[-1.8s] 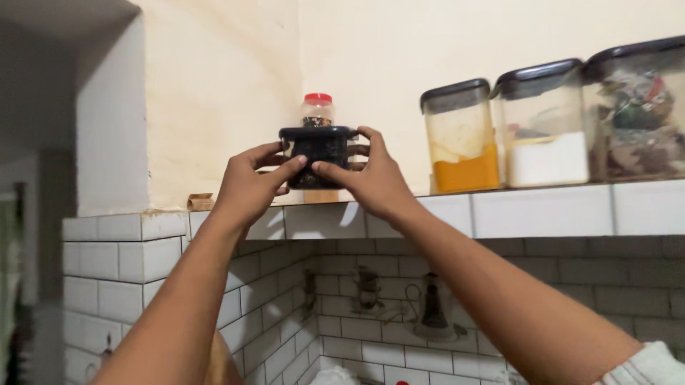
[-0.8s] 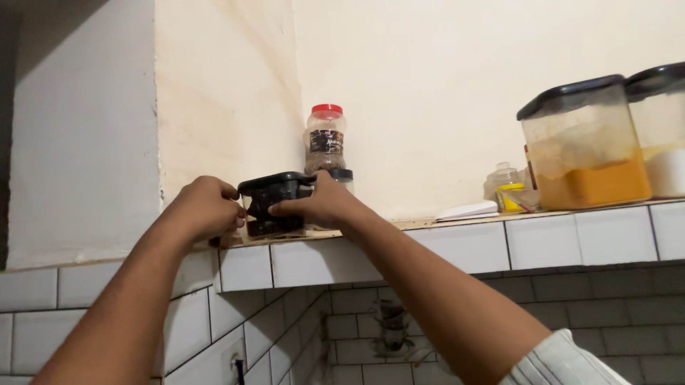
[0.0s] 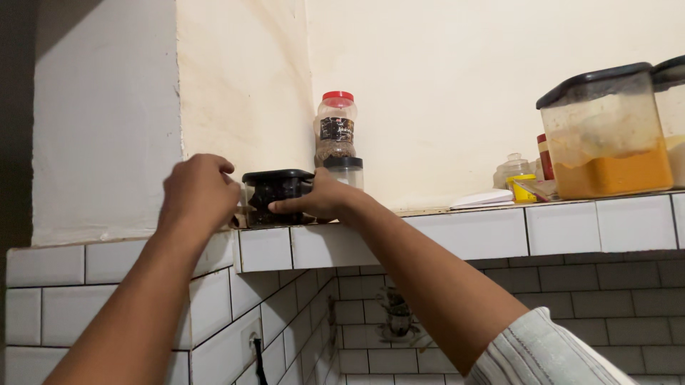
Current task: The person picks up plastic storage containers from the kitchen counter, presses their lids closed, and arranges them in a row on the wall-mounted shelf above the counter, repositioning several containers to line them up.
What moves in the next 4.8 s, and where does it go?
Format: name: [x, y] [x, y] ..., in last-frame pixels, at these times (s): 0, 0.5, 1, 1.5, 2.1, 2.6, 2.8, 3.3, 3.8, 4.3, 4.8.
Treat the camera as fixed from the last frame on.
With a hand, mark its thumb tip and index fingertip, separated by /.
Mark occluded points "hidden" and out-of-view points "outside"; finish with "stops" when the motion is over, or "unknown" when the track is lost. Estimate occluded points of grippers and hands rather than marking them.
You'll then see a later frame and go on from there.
black-lidded container of dark spice: [277, 198] [282, 195] [293, 198] [303, 200] [173, 229] [173, 229] hidden hidden hidden hidden hidden
left hand: [230, 188]/[227, 174] [236, 213]/[238, 206] [249, 203]/[246, 203] [288, 188]/[279, 192] [284, 199]/[278, 201] [295, 221]/[290, 223] [350, 228]/[341, 232] [611, 310]/[577, 305] outside outside outside
right hand: [275, 211]/[313, 185] [278, 224]/[291, 216] [297, 228]/[321, 213] [303, 184]/[340, 167] [295, 208]/[322, 183] [309, 232]/[330, 206] [360, 243]/[381, 215] [643, 346]/[638, 304] outside outside outside

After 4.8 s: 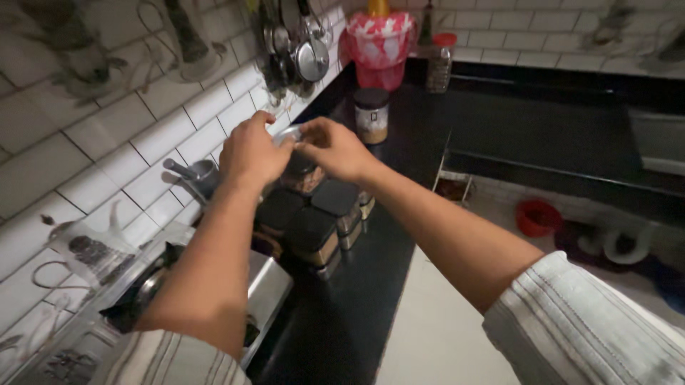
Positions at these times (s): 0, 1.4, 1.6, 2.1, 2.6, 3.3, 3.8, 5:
black-lidded container of cinnamon sticks: [303, 173] [295, 162] [293, 158] [302, 149] [279, 170] hidden hidden hidden
left hand: [291, 142]/[271, 119] [306, 176]/[276, 149] [296, 177]/[273, 141] [302, 166]/[288, 124] [276, 181]/[238, 99] unknown
right hand: [299, 149]/[303, 133] [319, 171]/[320, 154] [319, 168]/[321, 139] [328, 182]/[315, 118] [322, 216]/[313, 109] unknown

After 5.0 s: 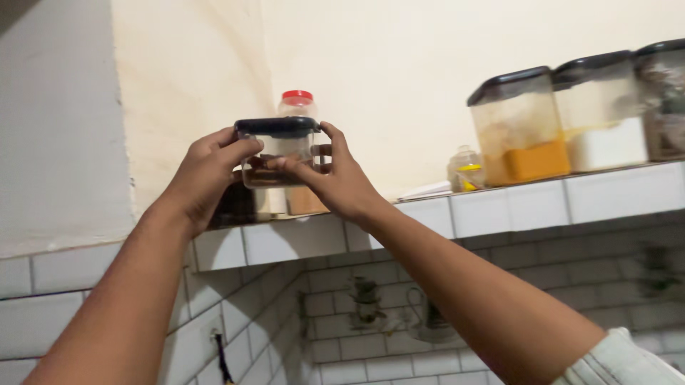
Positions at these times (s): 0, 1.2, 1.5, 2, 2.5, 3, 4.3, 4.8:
black-lidded container of cinnamon sticks: [277, 153] [258, 135] [262, 139] [260, 131] [264, 145] [247, 149] hidden hidden
left hand: [255, 145]/[264, 144] [245, 162]/[222, 133] [247, 155]/[235, 147] [240, 153]/[225, 116] [259, 183]/[243, 150] [235, 165]/[227, 146] [403, 194]/[398, 174] [525, 255]/[520, 233]
right hand: [288, 163]/[325, 126] [262, 145]/[294, 128] [265, 155]/[291, 130] [260, 155]/[295, 122] [269, 187]/[292, 160] [261, 153]/[288, 130] [426, 189]/[441, 165] [588, 240]/[608, 211]

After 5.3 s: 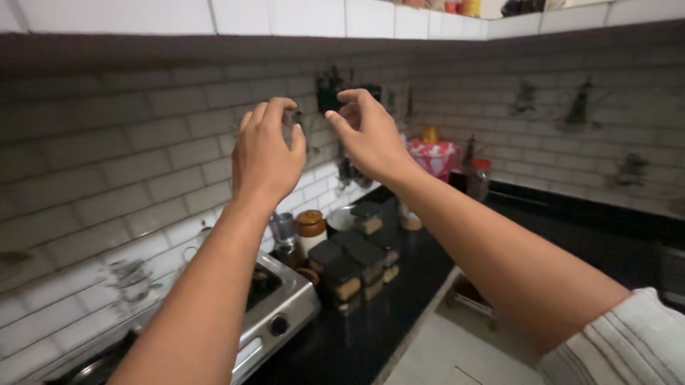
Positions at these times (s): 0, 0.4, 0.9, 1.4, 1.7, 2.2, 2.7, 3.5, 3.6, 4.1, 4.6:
black-lidded container of brown spice: [367, 218] [367, 218] [367, 218] [367, 218] [388, 195] [385, 202] [380, 202] [377, 203] [378, 201] [385, 186] [375, 176]
left hand: [298, 129]/[293, 110] [350, 146]/[347, 133] [369, 187]/[364, 175] [377, 211]/[365, 196] [383, 223]/[363, 206] [379, 246]/[365, 218] [381, 239]/[364, 214] [369, 229]/[358, 213] [372, 227]/[360, 211] [373, 207]/[361, 196] [360, 186]/[340, 169]
right hand: [331, 116]/[344, 99] [372, 144]/[383, 132] [392, 181]/[402, 174] [388, 202]/[395, 195] [383, 213]/[388, 206] [372, 226]/[381, 215] [375, 221]/[388, 211] [371, 219]/[381, 211] [372, 215]/[380, 208] [375, 194]/[383, 190] [364, 172]/[371, 165]

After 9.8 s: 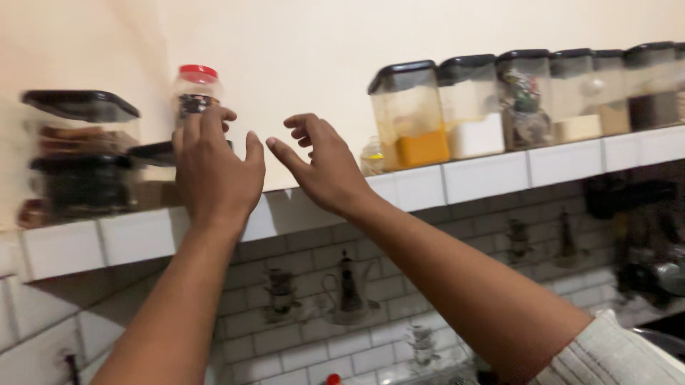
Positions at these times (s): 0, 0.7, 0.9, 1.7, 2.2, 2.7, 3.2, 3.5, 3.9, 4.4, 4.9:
left hand: [252, 134]/[231, 117] [342, 166]/[324, 149] [397, 182]/[381, 164] [571, 260]/[555, 242] [588, 318]/[573, 301] outside/[566, 372] outside outside outside outside outside
right hand: [270, 144]/[290, 124] [348, 168]/[362, 151] [417, 187]/[426, 170] [600, 253]/[605, 241] [616, 319]/[622, 315] outside outside outside outside outside outside

